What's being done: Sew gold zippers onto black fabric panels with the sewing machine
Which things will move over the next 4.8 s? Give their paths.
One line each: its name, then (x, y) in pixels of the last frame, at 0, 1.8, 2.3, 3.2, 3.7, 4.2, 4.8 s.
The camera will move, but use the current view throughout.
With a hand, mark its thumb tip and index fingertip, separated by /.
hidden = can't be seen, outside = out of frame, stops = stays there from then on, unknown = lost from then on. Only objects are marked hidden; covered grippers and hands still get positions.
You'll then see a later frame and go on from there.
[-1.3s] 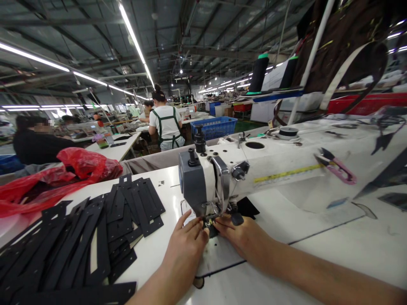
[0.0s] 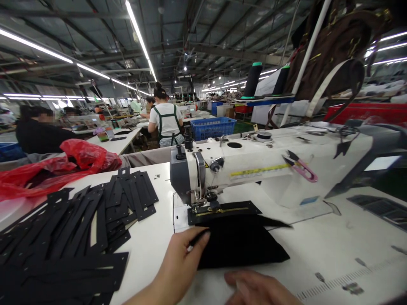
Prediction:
black fabric panel with gold zipper and slotted trim: (237, 236) (236, 239) (232, 242) (229, 235) (228, 234) (228, 228) (234, 218)
left hand: (210, 236)/(218, 235) (197, 232)/(202, 226) (189, 225)/(196, 222) (192, 221)/(196, 218) (191, 217)/(194, 218) (190, 215)/(194, 216) (187, 217)/(193, 218)

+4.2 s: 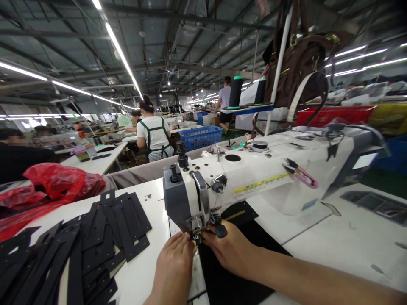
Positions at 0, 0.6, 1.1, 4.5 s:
black fabric panel with gold zipper and slotted trim: (238, 254) (243, 240) (280, 261) hidden
left hand: (192, 244)/(197, 244) (189, 247)/(196, 247) (208, 296)/(206, 282) outside
right hand: (207, 240)/(197, 243) (206, 242)/(195, 241) (264, 291)/(245, 274) outside

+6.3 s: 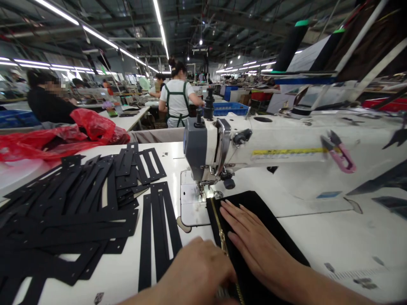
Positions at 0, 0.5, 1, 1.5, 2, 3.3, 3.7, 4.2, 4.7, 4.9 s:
black fabric panel with gold zipper: (254, 241) (246, 237) (241, 235) (246, 240) (250, 245) (251, 225) (254, 224) (257, 227) (257, 226) (254, 229)
black slotted trim strip: (166, 229) (168, 240) (157, 187) (171, 183) stops
black slotted trim strip: (151, 240) (145, 240) (130, 201) (163, 228) (198, 257) (214, 218) (220, 214) (223, 222) (227, 227) (222, 239)
left hand: (224, 271)/(225, 266) (124, 284)/(160, 254) (119, 213)/(139, 193) unknown
right hand: (231, 237)/(220, 213) (221, 236)/(211, 212) (218, 236)/(208, 211) (219, 232)/(209, 210) (223, 237)/(212, 211) (214, 234)/(208, 207) (218, 228)/(211, 206) (222, 236)/(216, 206) (226, 239)/(220, 206) (225, 240)/(220, 207)

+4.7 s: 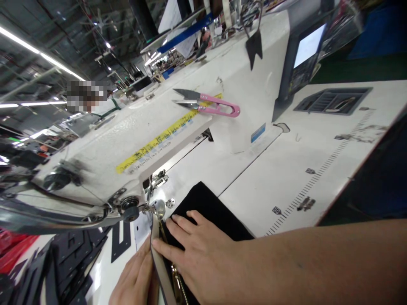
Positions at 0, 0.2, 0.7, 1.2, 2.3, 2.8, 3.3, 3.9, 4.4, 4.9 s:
black fabric panel with gold zipper: (207, 225) (205, 231) (201, 247) (197, 235) (196, 217) (198, 212) (201, 213) (190, 215) (188, 216) (188, 219)
black slotted trim strip: (162, 267) (172, 276) (170, 279) (168, 267) (160, 255) (155, 244) (162, 247) (165, 248) (165, 246) (165, 251)
right hand: (173, 275)/(155, 240) (175, 275)/(163, 235) (181, 272)/(154, 255) (180, 255)/(154, 242) (165, 251)/(147, 231) (163, 251)/(149, 226) (164, 245)/(154, 223) (176, 241)/(156, 230) (179, 240)/(153, 230) (177, 241)/(153, 231)

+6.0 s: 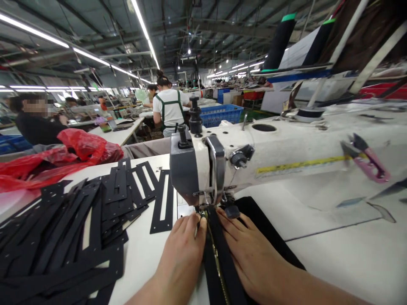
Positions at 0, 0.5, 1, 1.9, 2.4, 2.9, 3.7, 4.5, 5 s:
black fabric panel with gold zipper: (254, 241) (257, 244) (269, 265) (262, 252) (255, 238) (253, 238) (242, 223) (247, 245) (254, 239)
black slotted trim strip: (216, 258) (218, 263) (220, 267) (216, 258) (213, 240) (213, 241) (215, 238) (217, 242) (214, 242)
left hand: (200, 233)/(210, 223) (202, 226)/(210, 220) (200, 256)/(213, 246) (207, 258)/(214, 248) (204, 237)/(210, 231) (202, 234)/(211, 233) (202, 233)/(204, 233) (204, 235)/(211, 230) (201, 261)/(216, 253)
right hand: (224, 249)/(204, 227) (223, 240)/(205, 219) outside unknown

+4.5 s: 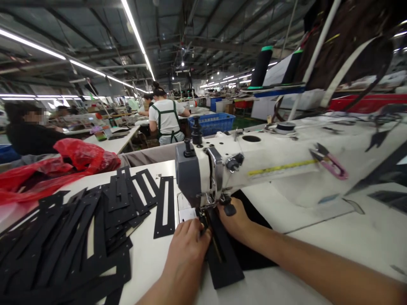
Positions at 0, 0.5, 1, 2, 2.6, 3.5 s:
black fabric panel with gold zipper: (245, 241) (250, 234) (249, 231) (241, 210) (241, 208) (238, 205)
black slotted trim strip: (218, 241) (215, 240) (215, 237) (209, 218) (208, 218) (205, 217)
left hand: (205, 236)/(212, 231) (205, 257)/(217, 250) (213, 256)/(216, 250) (202, 227)/(211, 228) (202, 229)/(208, 233) (201, 224)/(205, 226)

